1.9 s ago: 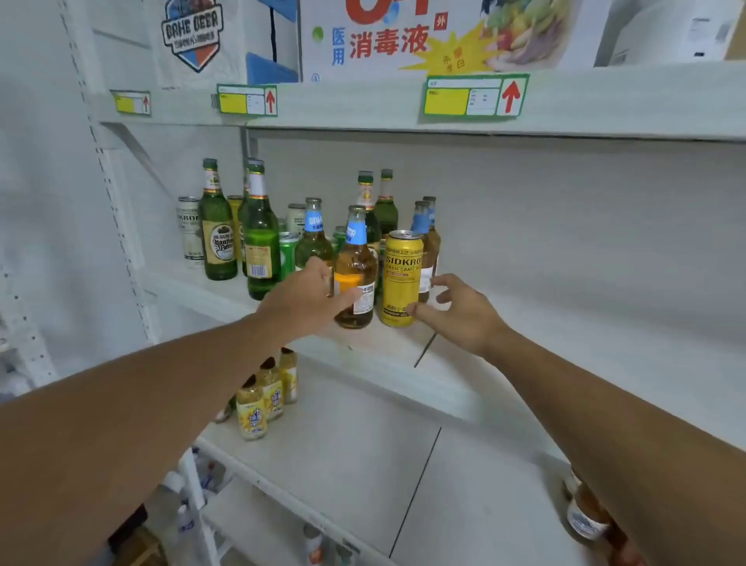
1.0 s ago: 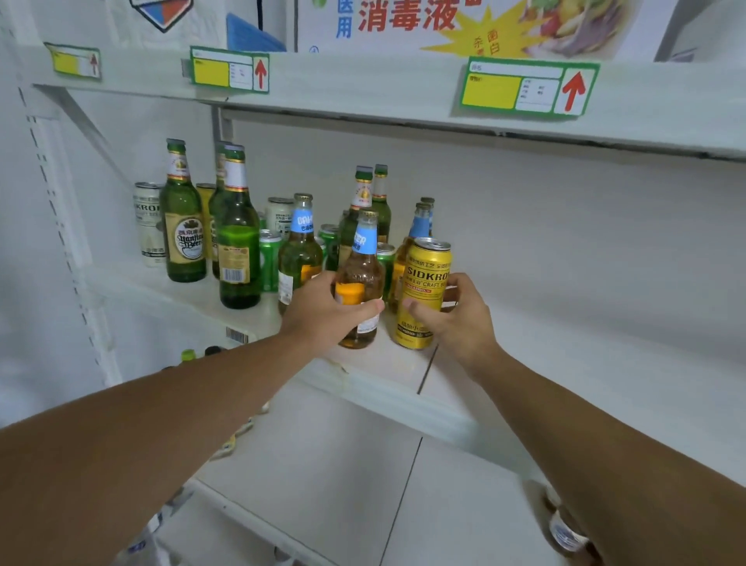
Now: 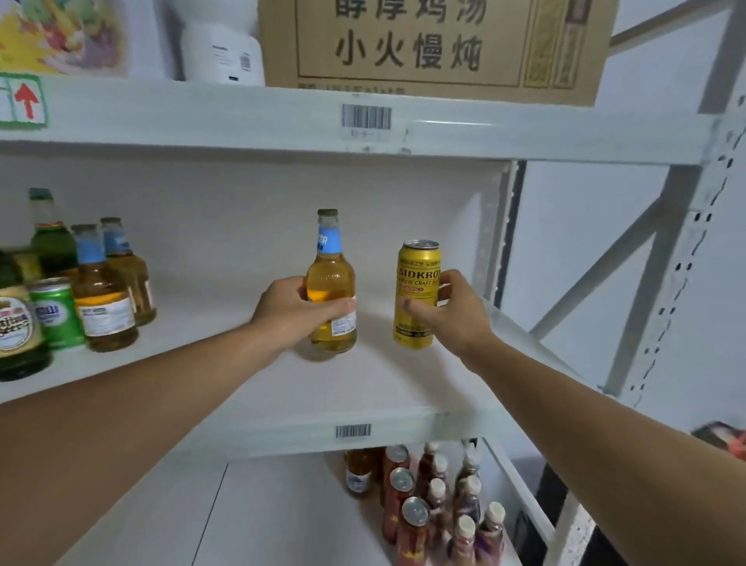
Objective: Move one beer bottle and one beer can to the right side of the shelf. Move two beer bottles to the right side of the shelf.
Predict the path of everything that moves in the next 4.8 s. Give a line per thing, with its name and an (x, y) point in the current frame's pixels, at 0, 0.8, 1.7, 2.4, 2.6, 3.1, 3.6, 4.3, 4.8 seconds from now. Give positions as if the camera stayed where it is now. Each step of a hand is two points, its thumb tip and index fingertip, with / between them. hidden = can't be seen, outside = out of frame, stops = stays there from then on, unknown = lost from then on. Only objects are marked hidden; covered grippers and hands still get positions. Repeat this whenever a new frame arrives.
amber beer bottle with blue neck label: (331, 288) (399, 274) (425, 267) stops
tall yellow beer can: (416, 294) (479, 283) (472, 272) stops
left hand: (354, 304)/(339, 297) (416, 285)/(402, 284) (440, 281)/(421, 272) (414, 305)/(390, 276) (395, 306)/(384, 288) (333, 314)/(318, 297) (119, 401)/(91, 373) outside outside
right hand: (402, 299)/(427, 284) (467, 285)/(488, 276) (462, 277)/(480, 267) (469, 296)/(485, 282) (449, 307)/(460, 295) (364, 320)/(374, 301) (216, 382)/(229, 347) outside outside

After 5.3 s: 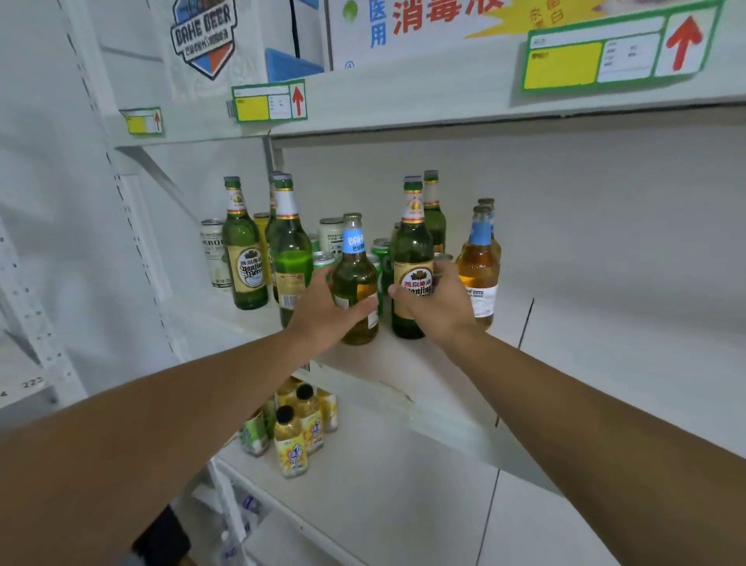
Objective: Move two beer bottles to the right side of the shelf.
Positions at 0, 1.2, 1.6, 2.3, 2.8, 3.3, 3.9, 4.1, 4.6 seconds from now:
amber beer bottle with blue neck label: (356, 286) (431, 307) (594, 331) outside outside outside outside outside outside
tall green beer bottle: (411, 264) (570, 292) outside outside outside outside outside outside outside
left hand: (373, 303)/(341, 274) (457, 328)/(442, 310) (632, 357)/(592, 331) outside outside outside outside outside outside
right hand: (389, 286)/(421, 265) (531, 314)/(587, 288) outside outside outside outside outside outside outside

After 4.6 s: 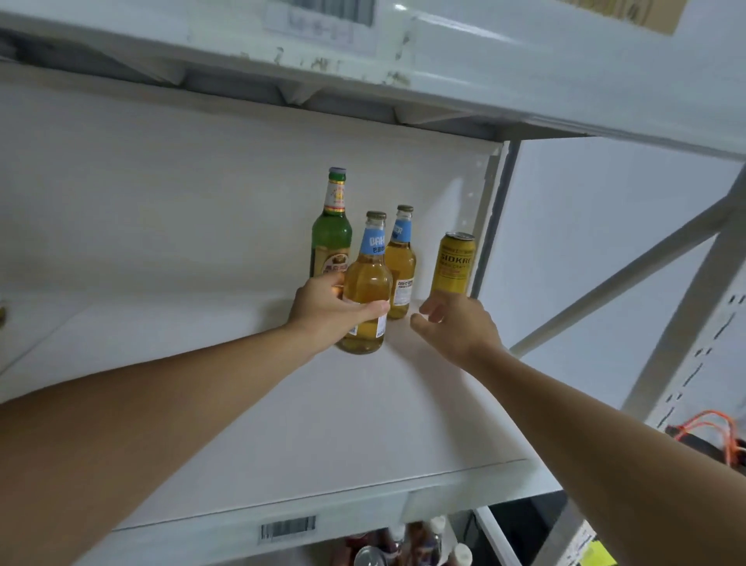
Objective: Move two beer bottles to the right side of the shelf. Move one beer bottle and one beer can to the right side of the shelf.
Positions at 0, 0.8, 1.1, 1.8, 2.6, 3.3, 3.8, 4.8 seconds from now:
amber beer bottle with blue neck label: (367, 289) (413, 286) (410, 284) (401, 281) stops
amber beer bottle with blue neck label: outside outside outside outside outside outside outside (134, 358)
left hand: (387, 302)/(369, 288) (430, 299)/(408, 295) (427, 299)/(402, 294) (247, 370)/(230, 336) outside outside outside outside
right hand: (410, 314)/(420, 312) (427, 337)/(444, 325) (432, 341)/(445, 327) (351, 360)/(361, 336) outside outside outside (41, 399)/(153, 333)

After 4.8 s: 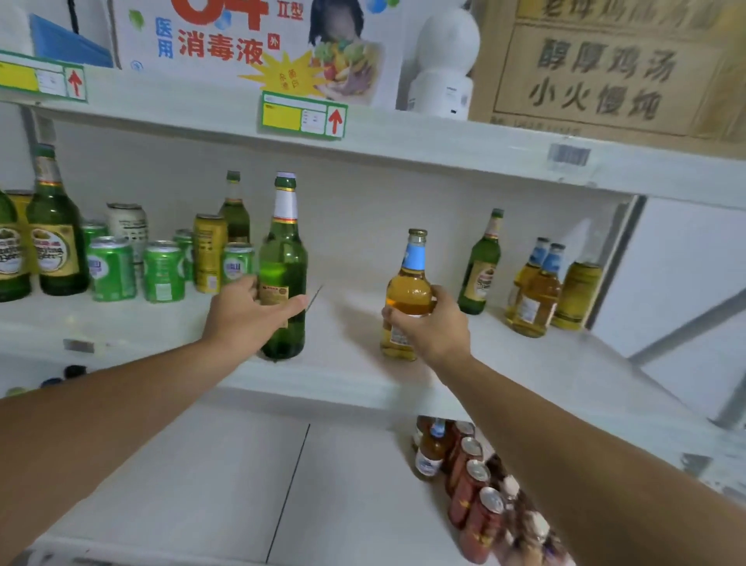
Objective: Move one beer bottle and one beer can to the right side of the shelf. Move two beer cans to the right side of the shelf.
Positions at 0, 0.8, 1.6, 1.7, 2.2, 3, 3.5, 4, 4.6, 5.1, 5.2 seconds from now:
tall green beer bottle: (282, 274) (509, 286) (499, 283) (498, 284) (493, 277) (490, 273) stops
amber beer bottle with blue neck label: (408, 301) (585, 317) (562, 309) stops
left hand: (307, 300)/(286, 291) (525, 312)/(501, 300) (509, 307)/(488, 296) (509, 307)/(488, 296) (504, 298)/(474, 289) (498, 296)/(473, 286) (502, 302)/(468, 285) (456, 317)/(443, 303) (229, 321)/(220, 305) (127, 301)/(124, 286) (136, 293)/(132, 280)
right hand: (386, 308)/(416, 291) (563, 323)/(582, 305) (539, 320)/(558, 302) (540, 319)/(559, 301) (535, 319)/(556, 301) (533, 320)/(555, 302) (539, 329)/(558, 315) (495, 332)/(491, 321) (335, 327)/(338, 317) (207, 307)/(221, 292) (208, 303)/(224, 289)

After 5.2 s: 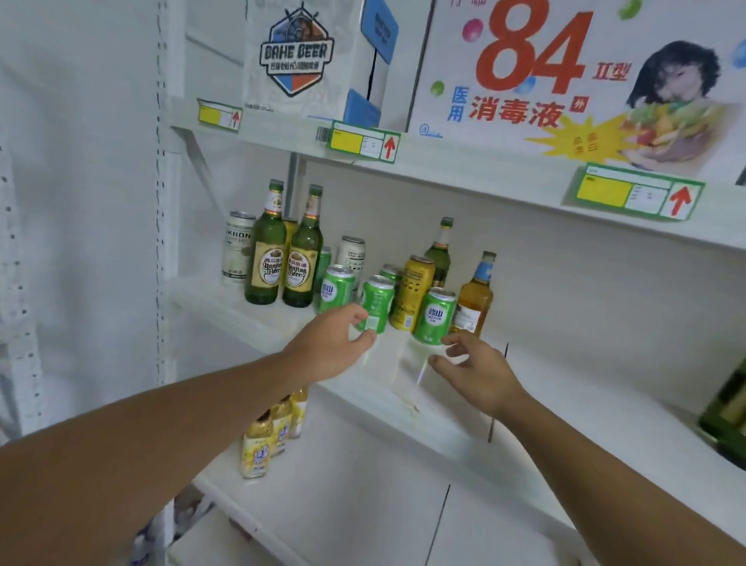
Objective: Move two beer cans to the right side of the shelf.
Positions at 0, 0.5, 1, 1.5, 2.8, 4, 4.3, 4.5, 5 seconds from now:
short green beer can: (375, 303) (376, 302) (374, 305) (425, 326) (676, 426) (594, 364) (643, 392) (663, 400) (674, 399)
short green beer can: (435, 315) (434, 315) (432, 319) (499, 343) outside (658, 380) (654, 369) stops
left hand: (374, 330)/(366, 313) (388, 313)/(369, 297) (395, 312)/(374, 296) (446, 340)/(427, 320) (711, 446)/(673, 414) (610, 377)/(592, 358) (664, 407)/(638, 384) (683, 418)/(661, 395) (694, 418)/(676, 405)
right hand: (431, 355)/(441, 340) (432, 328)/(446, 318) (423, 315)/(439, 308) (487, 340)/(511, 332) outside (653, 374)/(695, 371) (689, 406)/(700, 390) (714, 431)/(711, 421) outside

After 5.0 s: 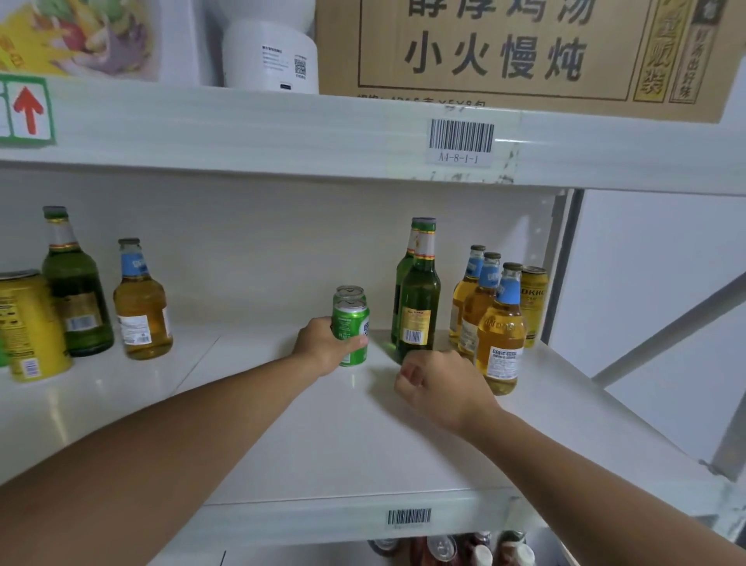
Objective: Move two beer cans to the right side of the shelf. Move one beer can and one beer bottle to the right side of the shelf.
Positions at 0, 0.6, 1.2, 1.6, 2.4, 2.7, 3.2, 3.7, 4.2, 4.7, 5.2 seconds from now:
short green beer can: outside outside outside outside outside outside outside outside (178, 406) (346, 398) (351, 363)
tall yellow beer can: (29, 326) (29, 326) (29, 326) (29, 326) (19, 323) (53, 323) (59, 321) (147, 365) (348, 387) (455, 383) (449, 342)
left hand: (366, 341)/(356, 334) (268, 380)/(256, 354) outside outside outside outside outside outside (194, 427)/(169, 406) (381, 416)/(345, 400) (375, 371)/(349, 366)
right hand: (400, 377)/(407, 382) (374, 408)/(375, 386) (193, 454)/(200, 426) outside outside/(3, 335) outside/(42, 302) outside/(36, 310) (36, 400)/(110, 359) (285, 428)/(349, 375) (443, 420)/(478, 363) (430, 362)/(462, 327)

